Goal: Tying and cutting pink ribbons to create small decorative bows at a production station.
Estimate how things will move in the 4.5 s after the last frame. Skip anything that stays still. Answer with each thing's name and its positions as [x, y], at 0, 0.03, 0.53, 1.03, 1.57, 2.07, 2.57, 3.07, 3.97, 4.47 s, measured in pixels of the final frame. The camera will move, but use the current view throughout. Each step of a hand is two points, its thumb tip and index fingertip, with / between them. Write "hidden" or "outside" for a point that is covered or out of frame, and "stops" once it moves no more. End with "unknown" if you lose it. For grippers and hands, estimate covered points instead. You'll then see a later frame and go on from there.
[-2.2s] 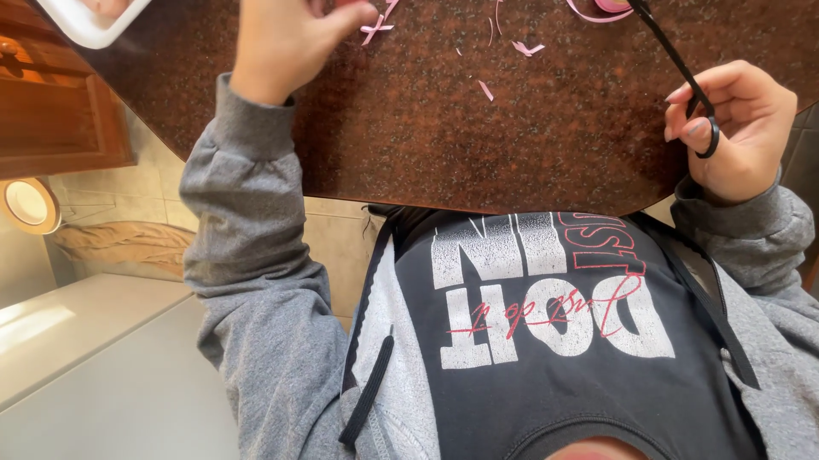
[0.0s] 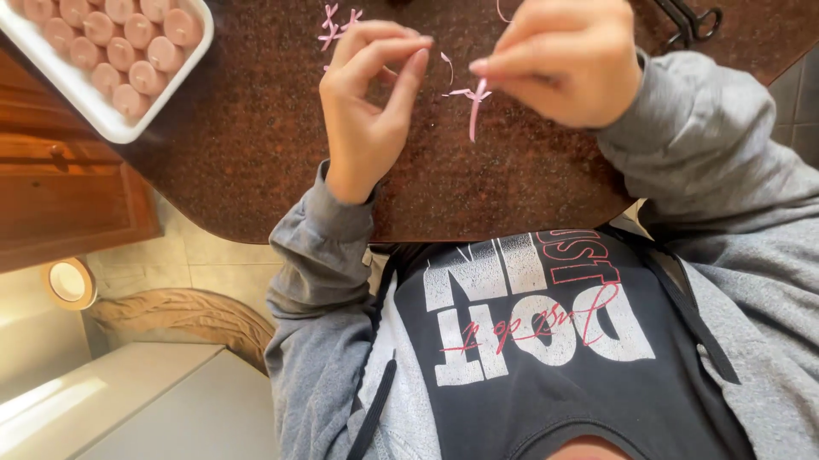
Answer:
long pink ribbon strand: [479, 100] [481, 105] [480, 99] [480, 163] [480, 86] [506, 72] [506, 72] [501, 94] [501, 102] [501, 105]
left hand: [426, 54]/[433, 54] [425, 61]/[434, 63] [479, 118]/[481, 119] [414, 238]/[419, 229] [449, 91]/[451, 93] [438, 122]/[440, 125] [479, 94]/[477, 96] [490, 106]/[493, 109] [493, 90]/[501, 55] [498, 92]/[500, 60]
right hand: [481, 71]/[478, 67] [484, 86]/[476, 78] [496, 88]/[478, 80] [562, 117]/[551, 107] [503, 90]/[478, 96] unknown

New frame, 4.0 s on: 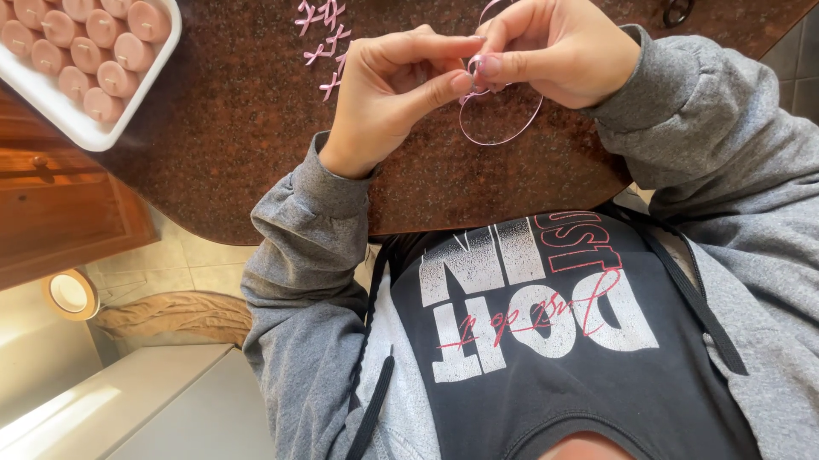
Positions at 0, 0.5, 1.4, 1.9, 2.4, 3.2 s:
long pink ribbon strand: [486, 92] [486, 95] [490, 71] [487, 77] [485, 69] [494, 61]
left hand: [473, 80]/[478, 43] [479, 81]/[477, 49] [457, 69]/[452, 67] [474, 64]/[463, 61] [472, 59]/[459, 42] [490, 66]/[472, 23]
right hand: [481, 69]/[481, 69] [478, 77]/[465, 83] [515, 65]/[507, 67] [482, 59]/[460, 38] [491, 17]/[483, 30] outside/[495, 27]

